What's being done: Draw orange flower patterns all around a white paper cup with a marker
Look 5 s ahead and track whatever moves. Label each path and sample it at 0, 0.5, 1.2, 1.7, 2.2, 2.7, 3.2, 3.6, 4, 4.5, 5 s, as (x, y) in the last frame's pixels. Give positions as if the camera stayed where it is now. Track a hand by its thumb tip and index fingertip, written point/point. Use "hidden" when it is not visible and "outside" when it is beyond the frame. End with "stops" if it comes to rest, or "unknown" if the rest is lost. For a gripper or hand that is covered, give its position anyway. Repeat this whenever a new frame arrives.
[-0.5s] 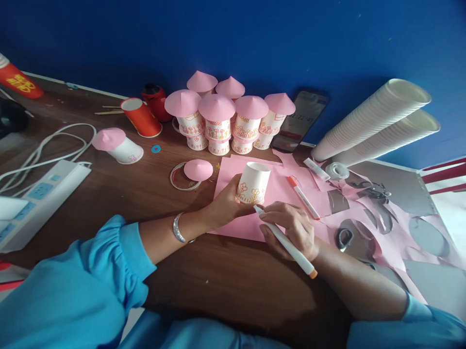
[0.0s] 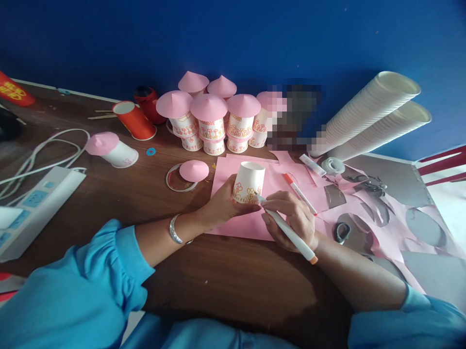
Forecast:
white paper cup with flower drawings: (248, 183) (248, 183) (242, 173) (222, 160) (213, 155) (238, 180) (251, 192) (243, 187) stops
white marker with orange end: (287, 229) (294, 226) (297, 186) (292, 196) (259, 225) (295, 222) (289, 205) (282, 200) (280, 200) stops
left hand: (265, 209)/(251, 182) (261, 208)/(253, 184) (226, 179)/(252, 179) (207, 170)/(236, 166) (208, 181)/(220, 170) (237, 206)/(245, 180) (254, 225)/(253, 185) (243, 208)/(244, 184) (247, 210)/(243, 182) (247, 210)/(244, 183) (243, 206)/(245, 183)
right hand: (265, 213)/(260, 208) (267, 209)/(265, 203) (273, 197)/(281, 159) (272, 190)/(266, 174) (246, 238)/(245, 210) (259, 230)/(281, 192) (250, 222)/(274, 187) (252, 219)/(270, 183) (252, 217)/(267, 183) stops

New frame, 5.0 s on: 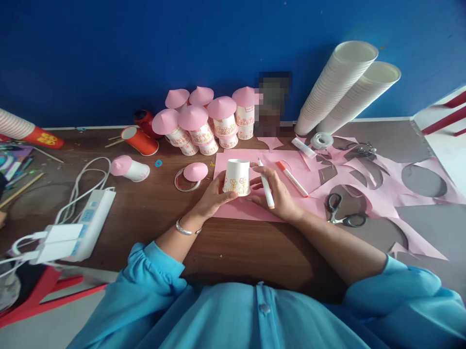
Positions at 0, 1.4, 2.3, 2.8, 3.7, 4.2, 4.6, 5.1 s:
white paper cup with flower drawings: (237, 177) (222, 172) (236, 182) (238, 181) (238, 181) (206, 176) (226, 175) (239, 183)
white marker with orange end: (266, 185) (276, 186) (283, 192) (268, 197) (263, 199) (275, 197) (275, 198) (268, 200)
left hand: (236, 193)/(238, 174) (207, 180)/(236, 176) (251, 200)/(234, 178) (252, 197)/(236, 177) (251, 198)/(236, 177) (186, 180)/(221, 184) (229, 190)/(234, 173) (252, 200)/(240, 181)
right hand: (246, 200)/(252, 170) (264, 184)/(254, 172) (266, 187)/(264, 179) (253, 191)/(247, 181) (249, 192)/(240, 184) (258, 197)/(253, 179) (256, 199)/(252, 185) (252, 191)/(247, 187)

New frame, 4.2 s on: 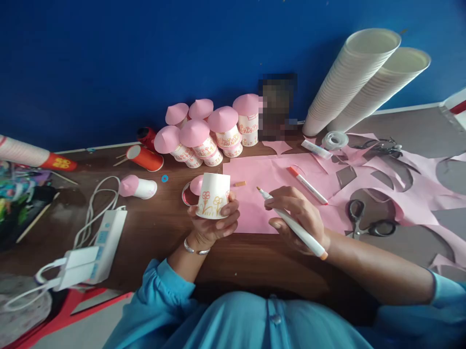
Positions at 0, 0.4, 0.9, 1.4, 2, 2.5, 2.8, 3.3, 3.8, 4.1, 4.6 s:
white paper cup with flower drawings: (214, 196) (234, 192) (249, 197) (250, 198) (250, 197) (247, 197) (246, 196) stops
white marker with orange end: (293, 224) (293, 225) (284, 223) (280, 226) (280, 224) (282, 220) (283, 217) (284, 212) (285, 214) (286, 217) (281, 237)
left hand: (193, 205)/(229, 201) (240, 211)/(243, 187) (265, 215)/(250, 194) (263, 215)/(249, 196) (264, 216)/(248, 195) (264, 215)/(246, 194) (262, 214)/(246, 192) (259, 214)/(247, 191) (258, 214)/(249, 188) (258, 213)/(248, 190) (259, 215)/(244, 193)
right hand: (272, 222)/(265, 204) (270, 226)/(265, 210) (265, 210)/(259, 209) (259, 210)/(255, 210) (259, 208)/(256, 209) (262, 206)/(259, 208) (264, 203)/(261, 205) (266, 200)/(263, 201) (266, 201)/(264, 203) (264, 204)/(263, 207) (258, 220)/(253, 220)

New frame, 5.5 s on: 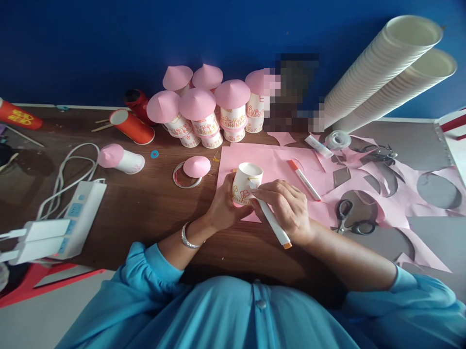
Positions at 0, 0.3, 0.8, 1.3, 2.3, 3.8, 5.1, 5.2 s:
white marker with orange end: (270, 217) (270, 219) (268, 222) (273, 218) (278, 211) (278, 218) (275, 221) (275, 222)

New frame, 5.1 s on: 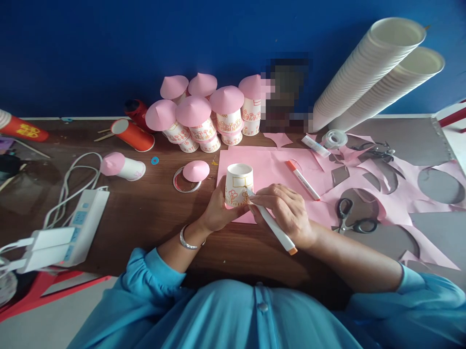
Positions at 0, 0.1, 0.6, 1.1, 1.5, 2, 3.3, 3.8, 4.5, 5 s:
white marker with orange end: (272, 222) (272, 223) (263, 227) (259, 221) (260, 221) (263, 220) (268, 210) (268, 209) (277, 183) (265, 185)
left hand: (254, 208)/(240, 186) (254, 208)/(241, 184) (253, 208)/(241, 185) (253, 210)/(241, 185) (253, 210)/(240, 187) (252, 208)/(239, 185) (250, 203)/(241, 178) (249, 203)/(242, 177) (239, 204)/(238, 178) (219, 202)/(240, 185)
right hand: (255, 205)/(248, 201) (255, 206)/(249, 202) (248, 212)/(238, 202) (246, 208)/(237, 198) (246, 209)/(237, 196) (250, 206)/(243, 197) (257, 199)/(249, 190) (256, 199)/(249, 188) (251, 195)/(260, 168) (243, 217)/(254, 172)

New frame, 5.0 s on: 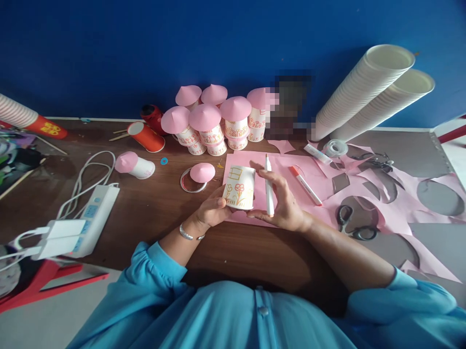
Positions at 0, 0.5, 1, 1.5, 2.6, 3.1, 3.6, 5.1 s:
white paper cup with flower drawings: (240, 187) (243, 184) (249, 181) (232, 181) (241, 183) (236, 181) (240, 180) (244, 185)
white marker with orange end: (269, 187) (267, 192) (276, 183) (281, 182) (264, 186) (275, 186) (293, 200) (276, 213)
left hand: (225, 201)/(245, 187) (250, 206)/(239, 178) (238, 203)/(247, 180) (221, 187)/(244, 180) (253, 200)/(240, 179) (252, 200)/(232, 178) (246, 195)/(244, 179) (251, 201)/(249, 185)
right hand: (247, 216)/(259, 174) (253, 201)/(255, 178) (253, 198)/(264, 169) (252, 201)/(271, 164) (246, 204)/(255, 174) (255, 200)/(264, 172) (277, 198)/(278, 181) (261, 202)/(256, 194)

